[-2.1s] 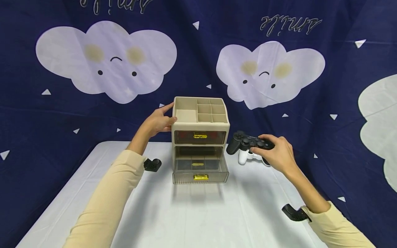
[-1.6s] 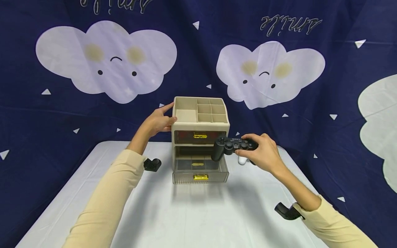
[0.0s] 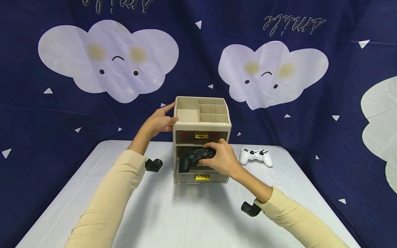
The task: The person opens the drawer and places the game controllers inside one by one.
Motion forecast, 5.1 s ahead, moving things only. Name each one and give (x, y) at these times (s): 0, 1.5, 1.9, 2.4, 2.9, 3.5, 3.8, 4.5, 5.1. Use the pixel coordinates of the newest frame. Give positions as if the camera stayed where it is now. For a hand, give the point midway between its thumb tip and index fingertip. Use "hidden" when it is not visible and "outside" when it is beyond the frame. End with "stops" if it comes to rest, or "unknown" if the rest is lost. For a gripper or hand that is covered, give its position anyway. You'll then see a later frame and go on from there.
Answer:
translucent drawer with gold handle: (202, 178) (202, 178) (202, 178) (202, 178) (202, 178) (202, 178) (202, 178) (201, 172) (201, 165)
right hand: (202, 155) (202, 162) (202, 162) (205, 152) (204, 175) (204, 188) (204, 183) (205, 178) (203, 169)

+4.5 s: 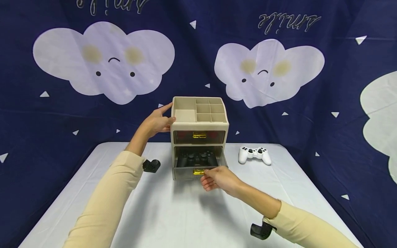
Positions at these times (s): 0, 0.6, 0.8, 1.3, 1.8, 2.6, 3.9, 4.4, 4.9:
translucent drawer with gold handle: (200, 172) (199, 165) (199, 163) (198, 156) (199, 152) stops
right hand: (203, 177) (201, 169) (201, 166) (200, 159) (200, 155) (200, 154) (199, 166) (199, 168) (200, 174)

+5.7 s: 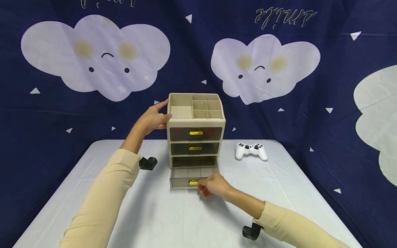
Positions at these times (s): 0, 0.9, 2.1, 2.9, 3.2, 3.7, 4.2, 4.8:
right hand: (198, 186) (200, 189) (200, 190) (215, 171) (226, 156) (246, 137) (257, 136) (259, 145)

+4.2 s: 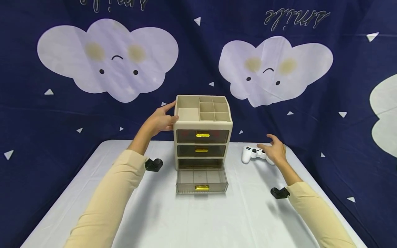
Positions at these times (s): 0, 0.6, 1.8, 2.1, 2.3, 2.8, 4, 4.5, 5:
white game controller: (257, 154) (258, 153) (256, 154) (255, 154) (255, 155) (256, 156) (255, 154) (249, 156) (241, 160)
right hand: (265, 140) (267, 149) (264, 155) (263, 156) (263, 156) (262, 158) (260, 154) (253, 155) (245, 160)

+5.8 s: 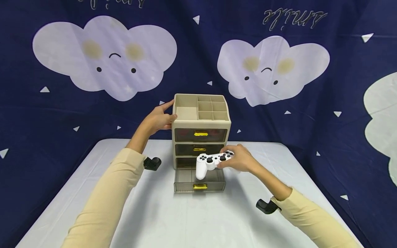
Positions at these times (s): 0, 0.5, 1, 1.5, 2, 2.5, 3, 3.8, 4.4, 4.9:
white game controller: (215, 161) (205, 162) (199, 165) (198, 168) stops
right hand: (220, 161) (210, 162) (202, 166) (201, 169) (201, 170) (202, 172) (203, 173) (202, 165) (200, 183) (203, 198)

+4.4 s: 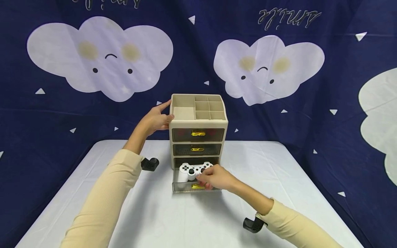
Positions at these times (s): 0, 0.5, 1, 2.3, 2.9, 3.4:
translucent drawer with gold handle: (198, 187) (198, 187) (198, 186) (197, 172) (197, 168) (197, 165)
right hand: (197, 182) (201, 197) (201, 190) (200, 174) (199, 171) (199, 167)

